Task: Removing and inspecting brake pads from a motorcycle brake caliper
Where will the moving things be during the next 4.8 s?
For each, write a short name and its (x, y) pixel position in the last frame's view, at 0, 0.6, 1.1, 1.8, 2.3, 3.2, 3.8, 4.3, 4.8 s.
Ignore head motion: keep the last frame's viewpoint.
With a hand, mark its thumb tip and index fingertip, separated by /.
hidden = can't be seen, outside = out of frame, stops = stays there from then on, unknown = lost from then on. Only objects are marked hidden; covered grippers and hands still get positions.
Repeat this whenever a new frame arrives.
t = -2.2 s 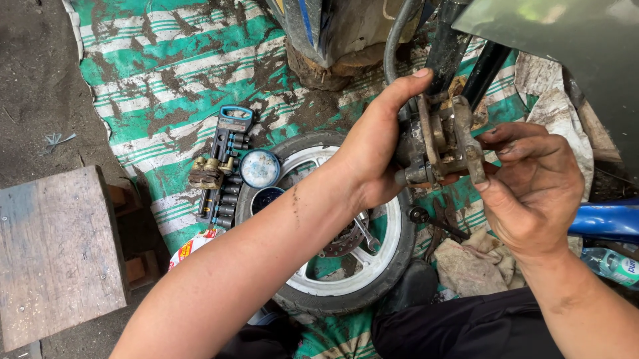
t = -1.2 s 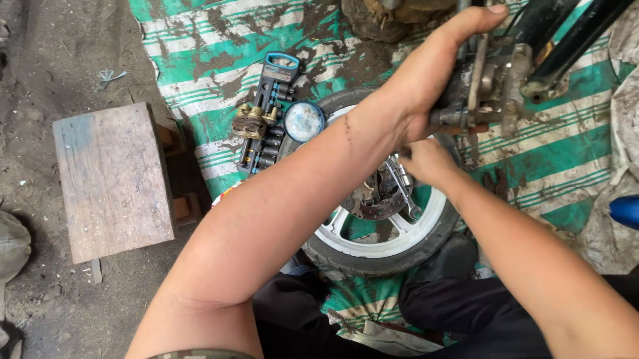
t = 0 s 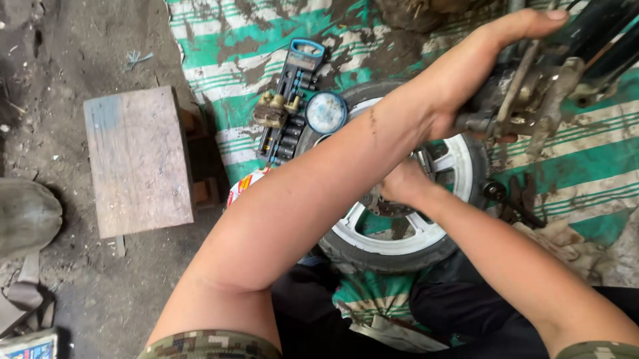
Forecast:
metal brake caliper: (521, 95) (470, 122) (472, 115) (481, 124) (483, 124) (477, 127) (463, 135) (453, 143) (476, 135)
worn brake pad: hidden hidden (442, 269) (521, 193) (519, 188) (531, 155) (501, 150) (496, 142) (516, 134)
left hand: (544, 16)/(573, 48) (466, 65)/(492, 92) (473, 60)/(490, 91) (486, 79)/(491, 100) (495, 81)/(493, 92) (483, 90)/(483, 94) (469, 100)/(466, 106) (463, 100)/(465, 113) (510, 82)/(478, 100)
right hand: (372, 190)/(375, 187) (348, 202)/(349, 194) (444, 271)/(422, 253) (545, 214)/(513, 170) (538, 208)/(515, 161) (517, 197)/(542, 138) (493, 183)/(523, 145) (483, 174)/(519, 141) (511, 162)/(541, 140)

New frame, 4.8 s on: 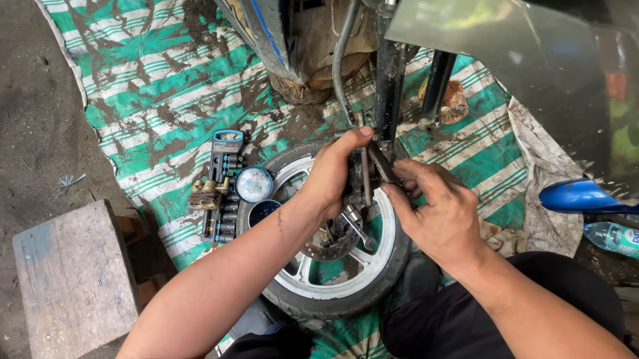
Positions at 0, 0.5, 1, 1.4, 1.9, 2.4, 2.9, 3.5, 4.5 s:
worn brake pad: (382, 166) (383, 164) (379, 169) (385, 167) (370, 174) (374, 167) (370, 170) (371, 167) (361, 173)
left hand: (367, 130)/(360, 145) (373, 126)/(366, 145) (373, 133)/(361, 144) (371, 133)/(362, 143) (362, 130)/(367, 148) (363, 129)/(368, 148) (355, 136)/(365, 153) (358, 140)/(361, 147) (346, 140)/(362, 150)
right hand: (389, 186)/(398, 166) (394, 183)/(400, 162) (392, 191)/(393, 169) (398, 187)/(400, 179) (385, 200)/(380, 178) (377, 191)/(389, 160) (374, 195)/(386, 164) (373, 191)/(388, 162) (370, 203)/(377, 168)

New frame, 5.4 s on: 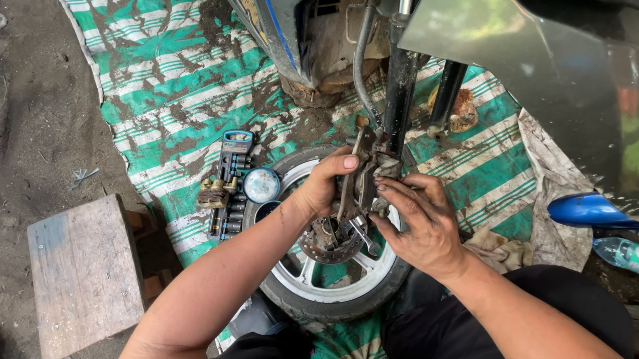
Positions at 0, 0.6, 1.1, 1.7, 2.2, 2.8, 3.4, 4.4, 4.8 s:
metal brake caliper: (361, 179) (363, 179) (362, 177) (363, 177) (364, 177) (365, 178) (367, 175) (371, 167) (373, 169)
worn brake pad: (366, 185) (369, 184) (369, 182) (371, 181) (371, 180) (372, 180) (374, 177) (380, 169) (381, 171)
left hand: (351, 163)/(357, 161) (356, 161)/(355, 162) (355, 155)/(356, 159) (360, 154)/(359, 158) (358, 153)/(367, 155) (360, 152)/(365, 156) (365, 149)/(363, 155) (369, 133)/(382, 150) (373, 143)/(381, 154)
right hand: (372, 206)/(376, 183) (369, 207)/(375, 183) (371, 207)/(376, 182) (371, 206)/(378, 180) (372, 207)/(372, 183) (375, 206)/(377, 179) (376, 206)/(389, 171) (381, 201)/(393, 165) (383, 204)/(388, 180)

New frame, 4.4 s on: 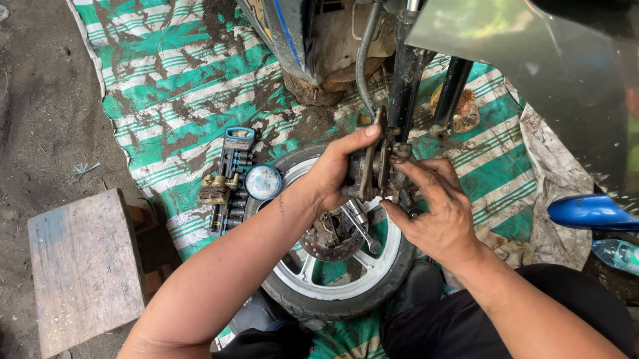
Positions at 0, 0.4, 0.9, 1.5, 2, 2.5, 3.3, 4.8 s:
metal brake caliper: (375, 165) (378, 166) (385, 167) (394, 168) (395, 168) (392, 167) (384, 159) (382, 169)
worn brake pad: (384, 167) (386, 168) (396, 169) (406, 170) (407, 170) (403, 167) (397, 161) (397, 171)
left hand: (375, 129)/(387, 147) (378, 140)/(385, 151) (392, 144)/(390, 153) (407, 140)/(402, 149) (406, 136)/(400, 148) (400, 130)/(398, 146) (382, 119)/(396, 136) (393, 129)/(395, 145)
right hand: (385, 199)/(398, 162) (387, 202)/(393, 177) (399, 195)/(411, 164) (404, 191)/(414, 159) (405, 195)/(418, 157) (407, 195)/(415, 154) (399, 252)/(396, 229) (394, 233)/(387, 230)

